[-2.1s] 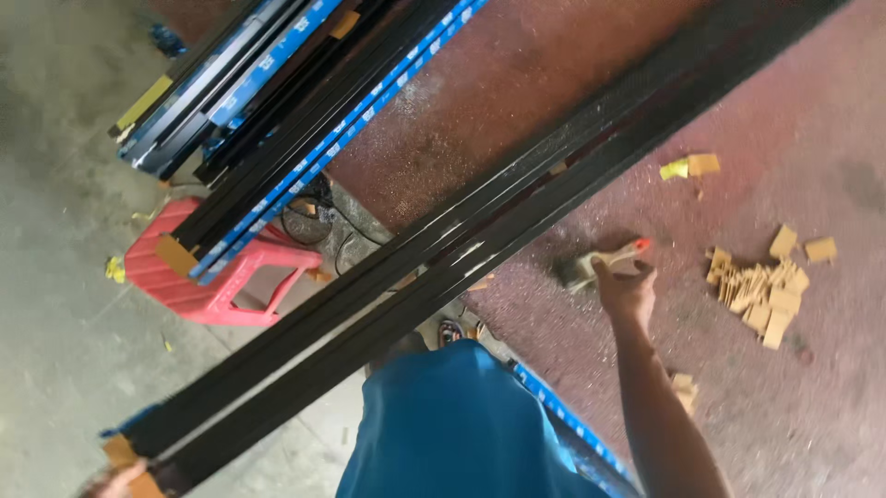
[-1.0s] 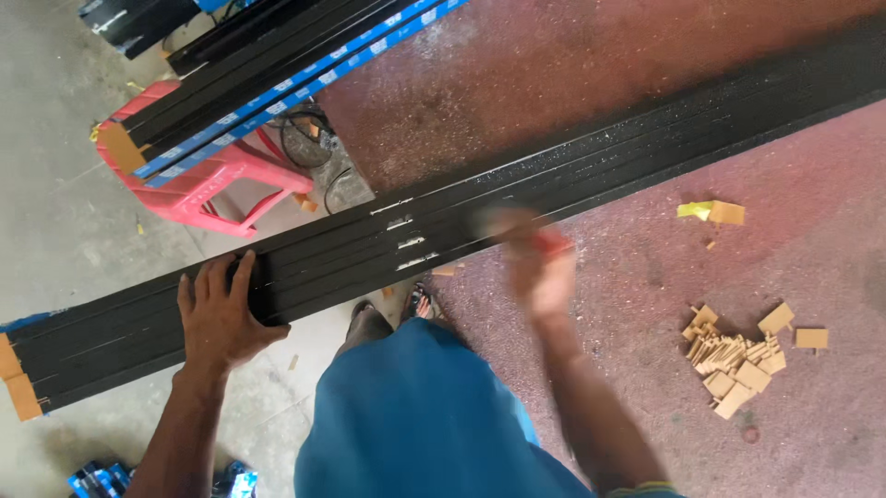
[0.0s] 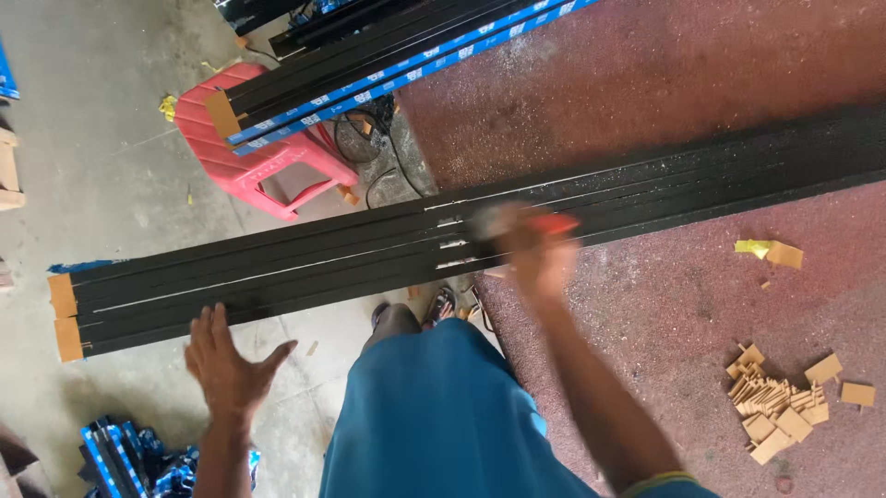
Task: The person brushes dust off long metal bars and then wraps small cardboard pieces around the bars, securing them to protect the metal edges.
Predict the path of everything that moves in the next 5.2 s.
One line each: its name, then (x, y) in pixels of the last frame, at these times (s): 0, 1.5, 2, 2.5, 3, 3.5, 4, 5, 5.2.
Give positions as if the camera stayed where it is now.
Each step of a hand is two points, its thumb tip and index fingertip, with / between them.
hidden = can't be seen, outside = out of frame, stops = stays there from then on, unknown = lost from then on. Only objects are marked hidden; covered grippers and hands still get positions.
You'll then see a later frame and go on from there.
paintbrush with red-tipped handle: (521, 224) (410, 230) (433, 262) (458, 275) (463, 314) (633, 218) (671, 192) (603, 320) (603, 320)
left hand: (295, 353)/(220, 313) (188, 377)/(102, 375) (202, 347)/(130, 314) (274, 327)/(223, 279) (347, 319)/(322, 274) (356, 335)/(341, 305) (359, 341)/(341, 320) unknown
right hand: (548, 236)/(507, 234) (397, 246)/(394, 238) (432, 269)/(422, 261) (453, 277)/(452, 263) (465, 307)/(473, 312) (629, 213)/(617, 214) (657, 195)/(652, 205) (723, 385)/(718, 380) (829, 476)/(830, 467)

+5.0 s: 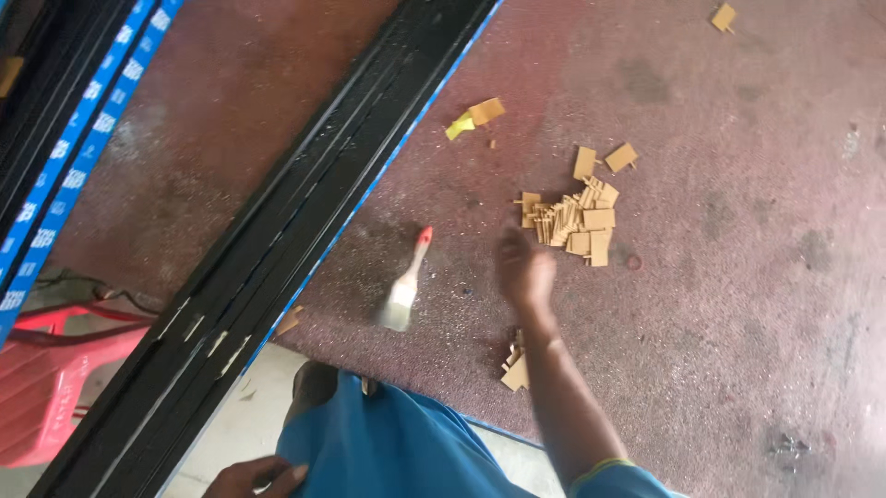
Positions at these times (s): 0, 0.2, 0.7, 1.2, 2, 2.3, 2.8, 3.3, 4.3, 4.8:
long black metal bar: (263, 290) (263, 290) (263, 290) (263, 290) (263, 290) (263, 290) (263, 290) (264, 327) stops
small tan cardboard piece: (516, 373) (516, 373) (523, 368) (524, 368) (199, 431) (188, 418) (222, 356) (212, 356) stops
right hand: (506, 248)/(503, 246) (614, 242)/(612, 235) (515, 387)/(542, 357) (511, 389)/(535, 369) (237, 417)/(240, 391) (170, 408)/(172, 387) (242, 379)/(259, 355) (242, 369)/(265, 350) (249, 364)/(265, 347) (269, 359)/(281, 345)

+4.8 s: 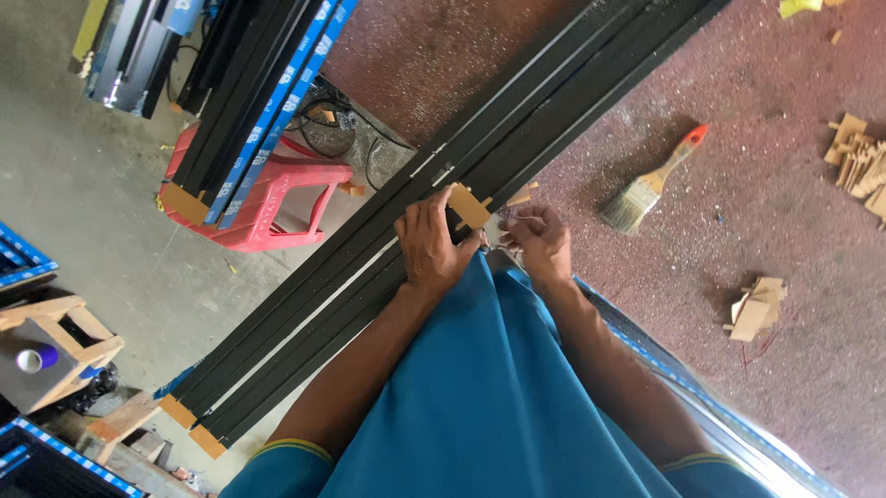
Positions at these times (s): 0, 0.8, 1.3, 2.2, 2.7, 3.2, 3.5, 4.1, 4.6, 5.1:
long black metal bar: (478, 198) (467, 195) (482, 205) (489, 247) (492, 254) (493, 253) (493, 250) (488, 230) (483, 210) (484, 208)
small tan cardboard piece: (469, 208) (472, 206) (474, 214) (475, 230) (480, 235) (478, 234) (477, 231) (475, 226) stops
left hand: (480, 237)/(449, 195) (477, 238)/(449, 198) (484, 245)/(455, 205) (446, 212)/(438, 203) (444, 210)/(435, 199) (441, 205)/(435, 197) (445, 209)/(438, 200) (463, 229)/(455, 217) (459, 227)/(456, 212) (487, 245)/(463, 209)
right hand: (511, 228)/(520, 218) (525, 281)/(528, 270) (478, 238)/(483, 238) (497, 257)/(499, 248) (507, 270)/(510, 259) (505, 270)/(510, 258) (499, 264)/(502, 253) (476, 245)/(487, 242) (504, 250)/(511, 235) (505, 244)/(513, 229)

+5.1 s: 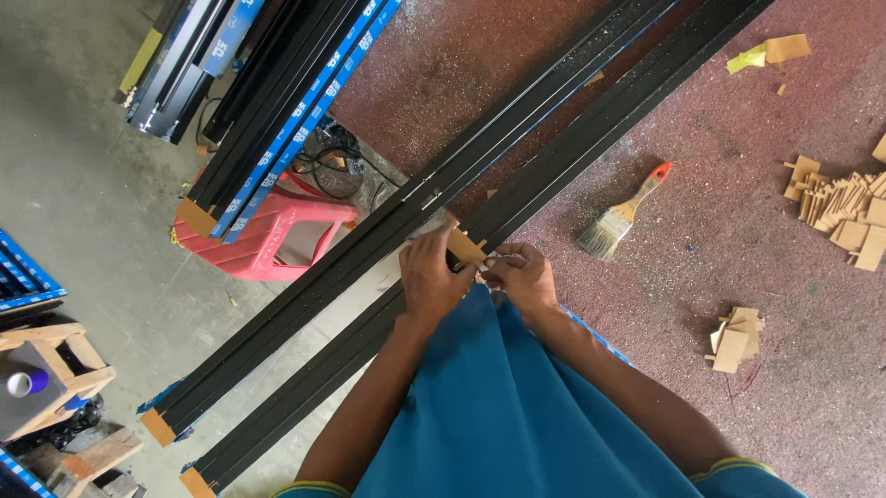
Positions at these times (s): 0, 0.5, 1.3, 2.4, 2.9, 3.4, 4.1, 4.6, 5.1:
small tan cardboard piece: (465, 248) (470, 255) (508, 278) (548, 261) (545, 257) (530, 253) (431, 243) (458, 278) (447, 268)
narrow tan cardboard strip: hidden hidden hidden hidden hidden (537, 279) (524, 300) (514, 328) (504, 355)
left hand: (474, 268)/(453, 233) (489, 280)/(466, 237) (522, 298)/(511, 271) (556, 263)/(550, 260) (533, 262)/(533, 272) (515, 253)/(516, 265) (427, 260)/(423, 264) (459, 286)/(454, 293) (432, 279)/(426, 267)
right hand: (492, 269)/(500, 255) (493, 281)/(501, 255) (527, 289)/(539, 269) (555, 268)/(577, 252) (561, 264)/(568, 248) (567, 263)/(578, 246) (525, 299)/(528, 284) (465, 296)/(477, 289) (470, 294)/(486, 290)

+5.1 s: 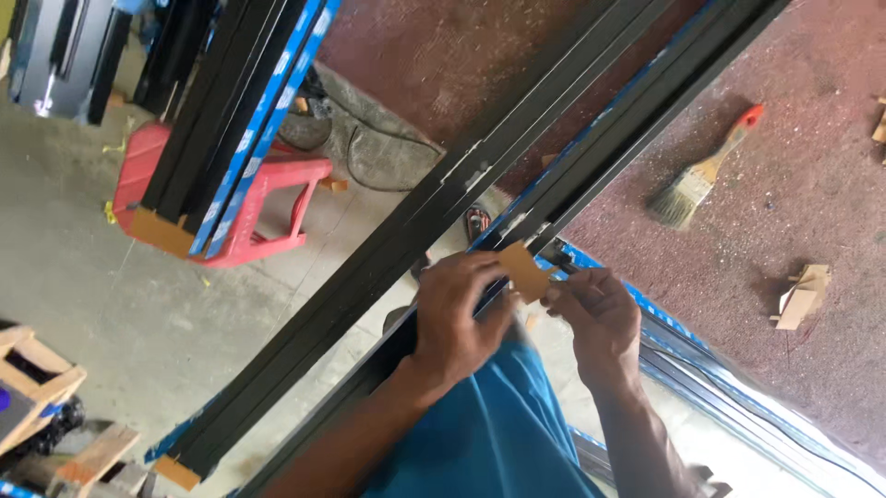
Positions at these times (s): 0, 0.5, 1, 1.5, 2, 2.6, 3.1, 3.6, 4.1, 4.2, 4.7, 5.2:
small tan cardboard piece: (523, 271) (529, 250) (527, 237) (528, 234) (527, 231) (526, 230) (524, 228) (518, 228) (516, 228) (516, 229) (519, 226) (533, 230)
left hand: (518, 296)/(507, 279) (512, 250)/(511, 251) (505, 235)/(502, 232) (508, 232)/(504, 229) (504, 230)/(501, 229) (505, 224)/(498, 225) (502, 223)/(497, 220) (497, 221)/(491, 224) (496, 223)/(487, 223) (496, 222)/(487, 221) (494, 220)/(493, 219) (507, 226)/(504, 228)
right hand: (548, 295)/(565, 287) (553, 265)/(577, 262) (551, 252)/(572, 251) (553, 246)/(574, 247) (549, 246)/(570, 250) (545, 245)/(568, 247) (543, 247)/(568, 248) (545, 247)/(565, 247) (544, 249)/(565, 245) (544, 250)/(565, 245) (544, 246)/(567, 248) (560, 261)/(581, 242)

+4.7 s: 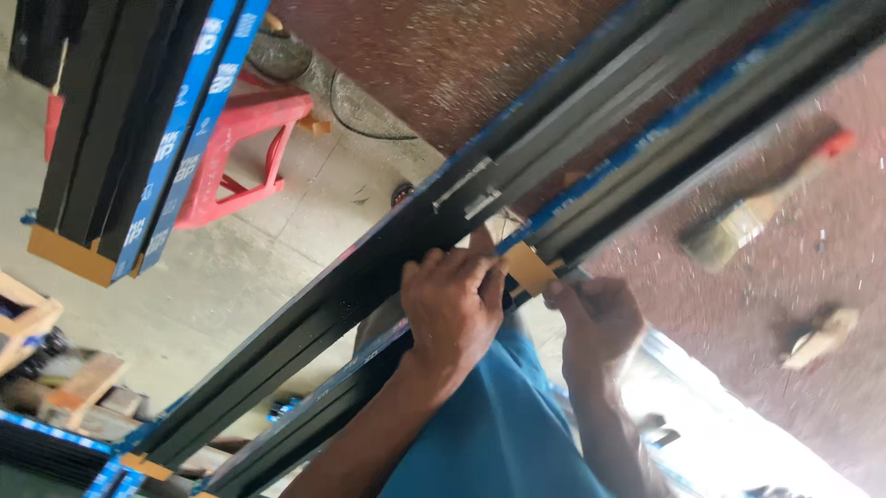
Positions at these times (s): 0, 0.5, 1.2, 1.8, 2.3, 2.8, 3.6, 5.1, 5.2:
small tan cardboard piece: (529, 268) (545, 275) (529, 261) (549, 273) (544, 269) (535, 265) (539, 268) (547, 276) (547, 273)
left hand: (500, 266)/(499, 266) (514, 270)/(511, 273) (509, 266)/(499, 258) (504, 262)/(495, 254) (508, 265)/(502, 258) (507, 266)/(501, 261) (508, 269)/(502, 266) (518, 272)/(494, 262) (537, 264)/(499, 255)
right hand: (555, 288)/(582, 294) (571, 310)/(599, 289) (534, 326)/(542, 313) (567, 309)/(616, 299) (558, 301)/(594, 283) (552, 283)/(571, 273) (556, 286)/(580, 289) (559, 302)/(595, 307) (546, 296)/(588, 293)

